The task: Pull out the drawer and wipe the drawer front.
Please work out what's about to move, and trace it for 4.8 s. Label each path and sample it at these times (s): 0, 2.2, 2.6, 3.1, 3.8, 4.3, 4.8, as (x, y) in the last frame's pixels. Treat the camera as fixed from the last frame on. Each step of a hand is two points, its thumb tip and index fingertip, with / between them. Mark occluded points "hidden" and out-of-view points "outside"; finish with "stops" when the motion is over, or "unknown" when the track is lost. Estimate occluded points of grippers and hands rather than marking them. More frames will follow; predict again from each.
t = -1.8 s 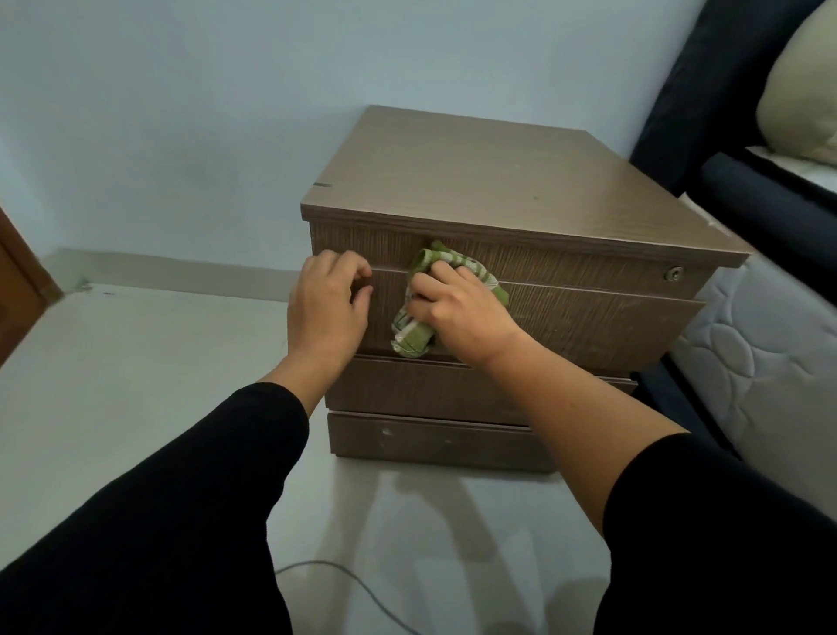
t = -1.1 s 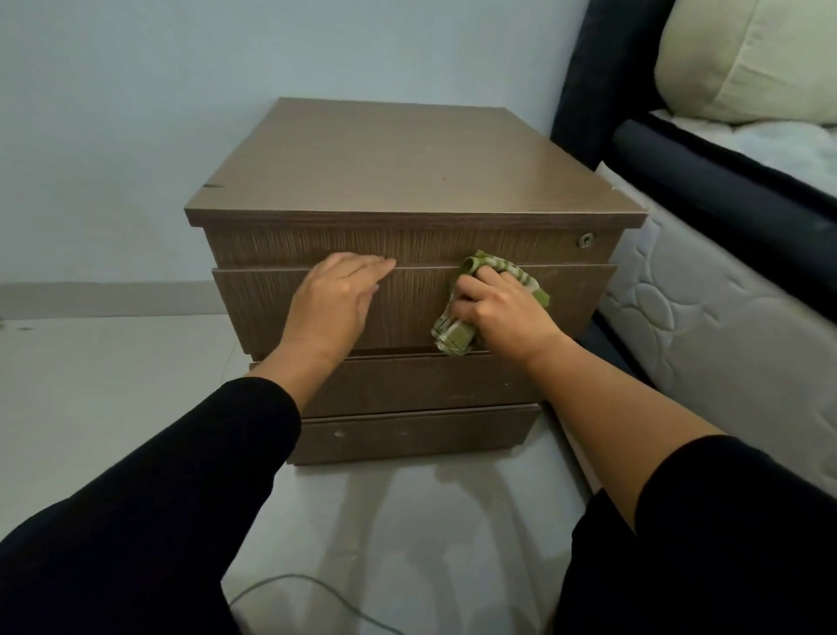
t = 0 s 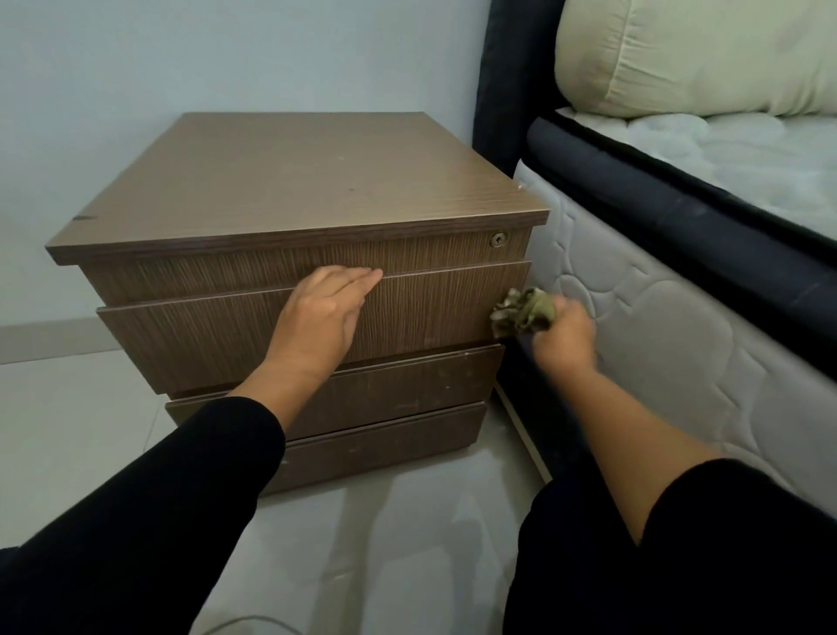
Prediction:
green checked cloth: (523, 312) (138, 411) (199, 445) (215, 447) (176, 420) (266, 414) (455, 378)
brown wooden drawer: (360, 397) (360, 397) (347, 398) (354, 402) (358, 425) (369, 424) (345, 432)
left hand: (355, 300)/(374, 273) (35, 379)/(79, 313) (117, 428)/(140, 397) (165, 418)/(177, 391) (149, 441)/(146, 405) (195, 428)/(204, 412) (279, 402)/(290, 385)
right hand: (541, 329)/(537, 310) (142, 384)/(153, 388) (206, 437)/(220, 391) (226, 430)/(231, 387) (182, 415)/(159, 384) (284, 431)/(239, 388) (451, 404)/(430, 355)

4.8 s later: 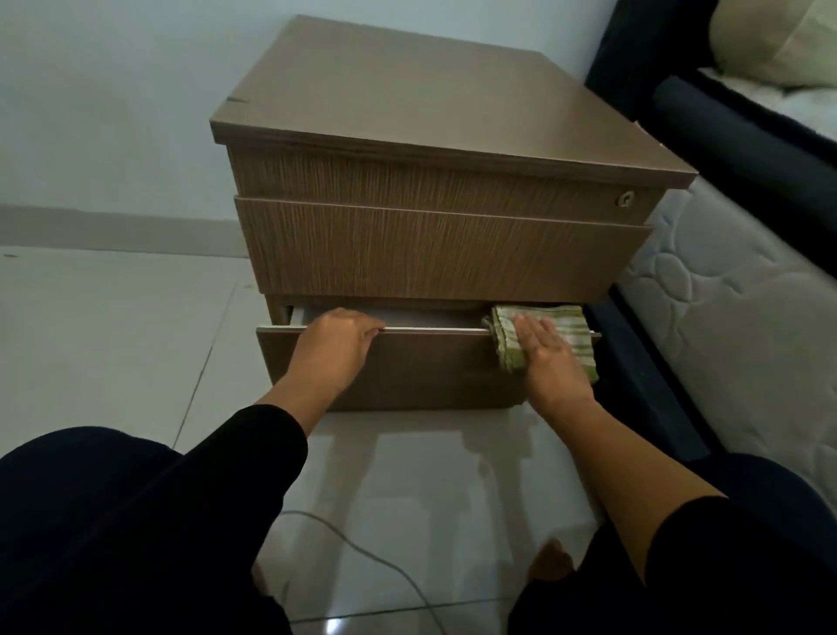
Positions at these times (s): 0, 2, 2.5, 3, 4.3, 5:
green checked cloth: (543, 335) hidden hidden (359, 342) (287, 352) (340, 348)
brown wooden drawer: (418, 367) (421, 335) stops
left hand: (376, 324)/(385, 310) (402, 350)/(414, 304) (357, 347)/(367, 302) (281, 337)/(282, 298) (215, 283)/(256, 297) (261, 296)/(273, 314)

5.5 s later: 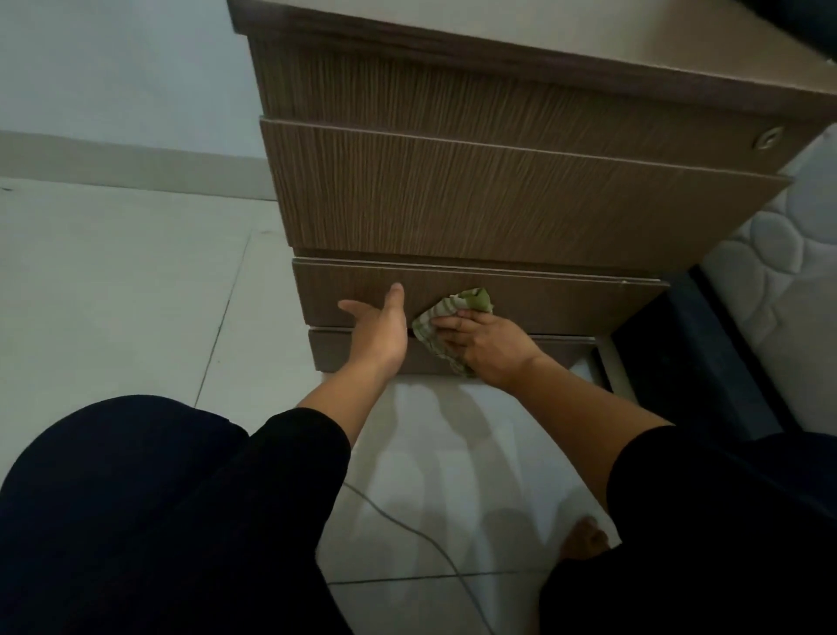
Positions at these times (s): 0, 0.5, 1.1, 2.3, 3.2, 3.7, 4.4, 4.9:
green checked cloth: (450, 319) (553, 331) (654, 349) (604, 374) (561, 345) (490, 369) (328, 377) (381, 415)
brown wooden drawer: (438, 356) (438, 356) (474, 353) (464, 387) (456, 387) (447, 386) (443, 392) (448, 385)
left hand: (395, 285)/(341, 301) (470, 289)/(426, 314) (529, 345)/(485, 325) (484, 411)/(469, 356) (372, 400)/(341, 353) (369, 400)/(339, 353) (270, 359)/(313, 369) (288, 366)/(308, 374)
right hand: (458, 358)/(436, 337) (560, 367)/(535, 344) (643, 357)/(627, 339) (594, 393)/(596, 354) (588, 364)/(587, 333) (477, 393)/(486, 347) (342, 409)/(314, 379) (400, 403)/(393, 395)

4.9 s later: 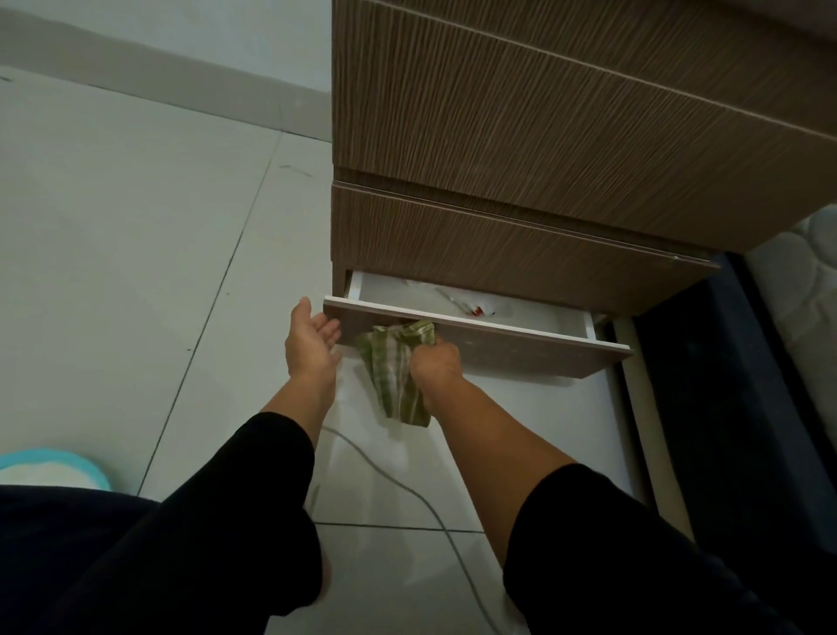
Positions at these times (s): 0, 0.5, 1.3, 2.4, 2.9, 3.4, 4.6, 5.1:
green checked cloth: (398, 367) (402, 332) (351, 285) (484, 312) (573, 325) (597, 340) (445, 330) (405, 309)
brown wooden drawer: (471, 344) (474, 317) stops
left hand: (310, 302)/(326, 315) (335, 260)/(345, 270) (293, 275)/(306, 287) (395, 262)/(382, 278) (477, 279)/(456, 288) (514, 296)/(488, 305) (413, 279)/(408, 294) unknown
right hand: (419, 356)/(411, 348) (425, 318)/(417, 312) (365, 279)/(357, 282) (516, 286)/(500, 287) (602, 308)/(594, 309) (612, 336)/(604, 331) (456, 321)/(448, 317) unknown

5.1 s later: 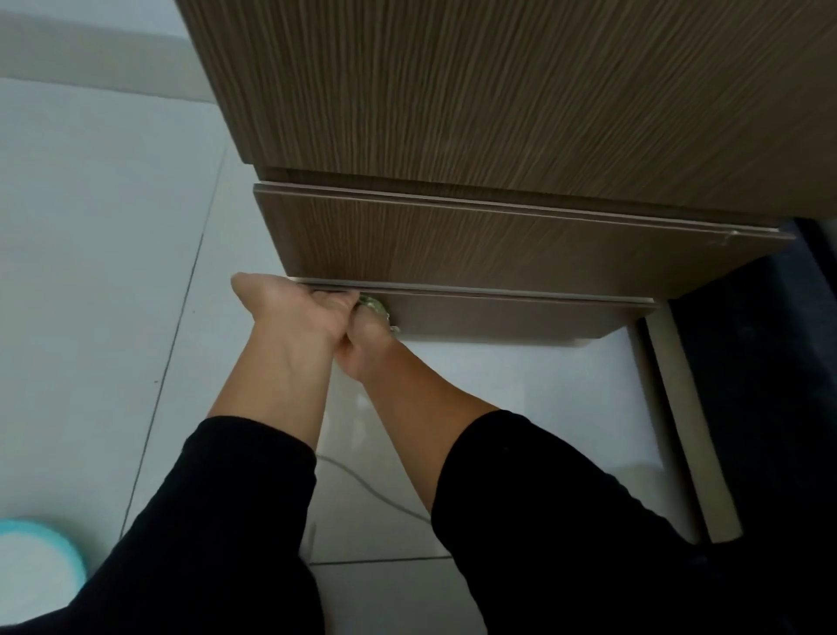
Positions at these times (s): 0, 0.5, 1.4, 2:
green checked cloth: (390, 317) (321, 298) (398, 359) (451, 394)

